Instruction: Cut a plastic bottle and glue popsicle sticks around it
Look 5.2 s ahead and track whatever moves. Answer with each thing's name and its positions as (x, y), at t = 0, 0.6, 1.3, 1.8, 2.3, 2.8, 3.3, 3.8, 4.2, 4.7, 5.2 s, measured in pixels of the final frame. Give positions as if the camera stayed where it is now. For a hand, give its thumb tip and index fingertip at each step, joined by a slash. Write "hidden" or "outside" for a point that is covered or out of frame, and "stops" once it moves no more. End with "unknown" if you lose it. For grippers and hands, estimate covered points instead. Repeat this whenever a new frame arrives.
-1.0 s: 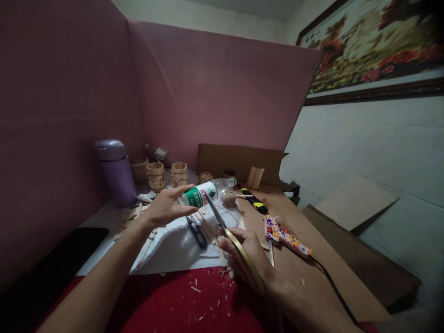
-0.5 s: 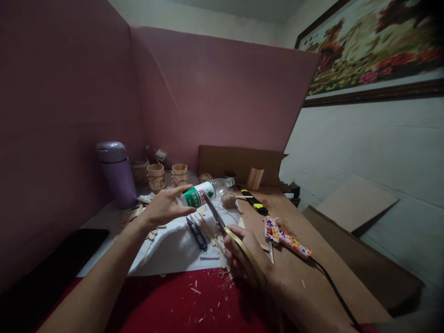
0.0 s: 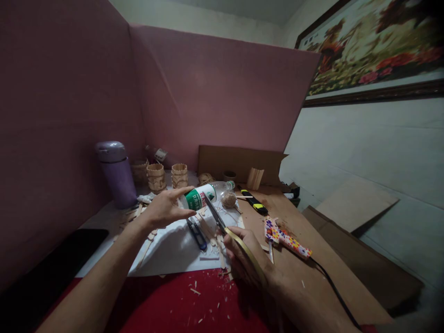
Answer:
left hand: (194, 211)/(195, 190) (194, 210)/(194, 187) (194, 212)/(196, 188) (199, 210)/(197, 187) (196, 195)/(193, 187) (198, 197)/(196, 187) (199, 197)/(196, 187) (197, 198)/(195, 187) (196, 198)/(194, 186) (198, 199)/(194, 187) (201, 200)/(197, 189)
right hand: (220, 234)/(219, 239) (217, 237)/(220, 241) (221, 235)/(217, 237) (216, 240)/(223, 244) (217, 238)/(215, 230) (218, 240)/(214, 231) (216, 243)/(215, 238) (216, 240)/(216, 238) (223, 235)/(214, 232) (221, 238)/(217, 238) (216, 241)/(220, 243)

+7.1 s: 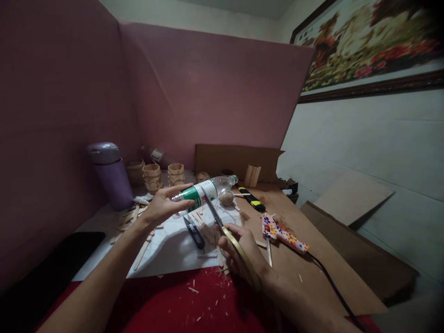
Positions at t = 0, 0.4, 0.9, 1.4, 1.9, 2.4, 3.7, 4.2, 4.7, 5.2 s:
right hand: (213, 237)/(214, 234) (215, 227)/(213, 230) (211, 239)/(216, 240) (212, 235)/(214, 236) (220, 229)/(216, 234) (212, 238)/(217, 240) (221, 219)/(213, 230) (218, 226)/(215, 233) (215, 231)/(217, 234) (215, 235)/(218, 236)

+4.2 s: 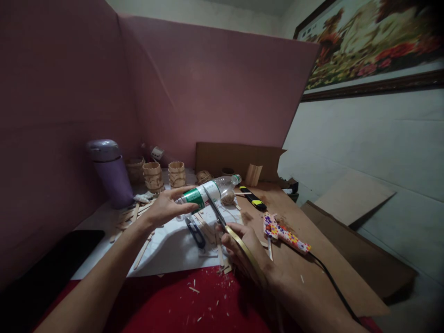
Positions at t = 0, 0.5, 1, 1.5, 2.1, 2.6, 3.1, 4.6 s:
right hand: (220, 226)/(216, 233) (216, 231)/(218, 234) (216, 235)/(219, 236) (211, 239)/(220, 243) (223, 227)/(217, 232) (216, 233)/(219, 236) (213, 238)/(223, 242) (212, 241)/(219, 243)

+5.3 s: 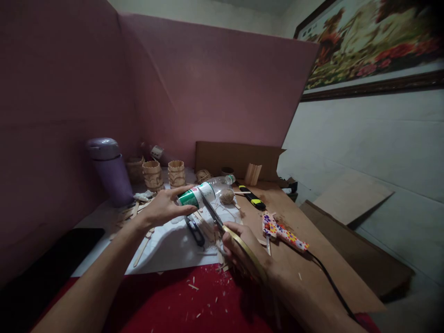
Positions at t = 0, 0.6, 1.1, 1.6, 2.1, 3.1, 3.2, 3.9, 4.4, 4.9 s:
left hand: (197, 207)/(197, 189) (197, 210)/(197, 189) (194, 197)/(193, 187) (199, 207)/(199, 194) (200, 209)/(198, 191) (199, 204)/(197, 192) (199, 205)/(198, 193) (200, 208)/(195, 193) (196, 201)/(196, 192) (199, 206)/(198, 194)
right hand: (218, 230)/(214, 233) (214, 235)/(217, 239) (208, 243)/(217, 242) (213, 236)/(218, 237) (214, 238)/(219, 238) (214, 236)/(215, 236) (214, 235)/(214, 234) (209, 240)/(217, 241) (210, 242)/(217, 239) (215, 237)/(214, 234)

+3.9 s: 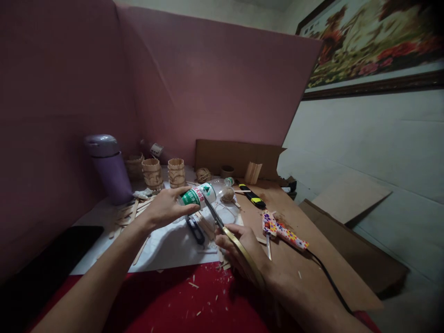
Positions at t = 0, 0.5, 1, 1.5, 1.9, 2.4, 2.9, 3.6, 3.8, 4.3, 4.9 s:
left hand: (200, 206)/(195, 191) (196, 199)/(196, 190) (200, 204)/(198, 192) (198, 206)/(195, 190) (197, 197)/(195, 191) (198, 204)/(195, 189) (199, 204)/(194, 188) (198, 201)/(195, 190) (199, 204)/(196, 190) (201, 205)/(195, 190) (197, 198)/(195, 190)
right hand: (210, 239)/(217, 239) (210, 240)/(218, 237) (216, 236)/(214, 233) (212, 238)/(219, 238) (210, 241)/(217, 238) (217, 240)/(212, 231) (211, 241)/(214, 235) (217, 242)/(211, 233) (220, 239)/(213, 233) (214, 241)/(215, 237) (207, 248)/(212, 238)

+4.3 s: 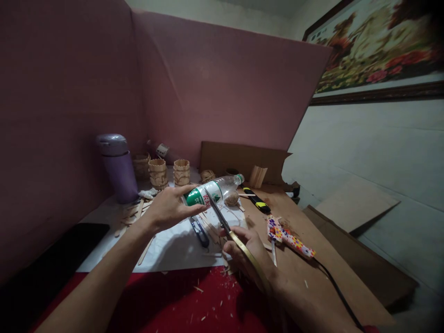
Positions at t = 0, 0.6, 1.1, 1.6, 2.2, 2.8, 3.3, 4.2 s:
right hand: (222, 245)/(221, 240) (214, 251)/(217, 241) (217, 254)/(217, 235) (217, 248)/(219, 242) stops

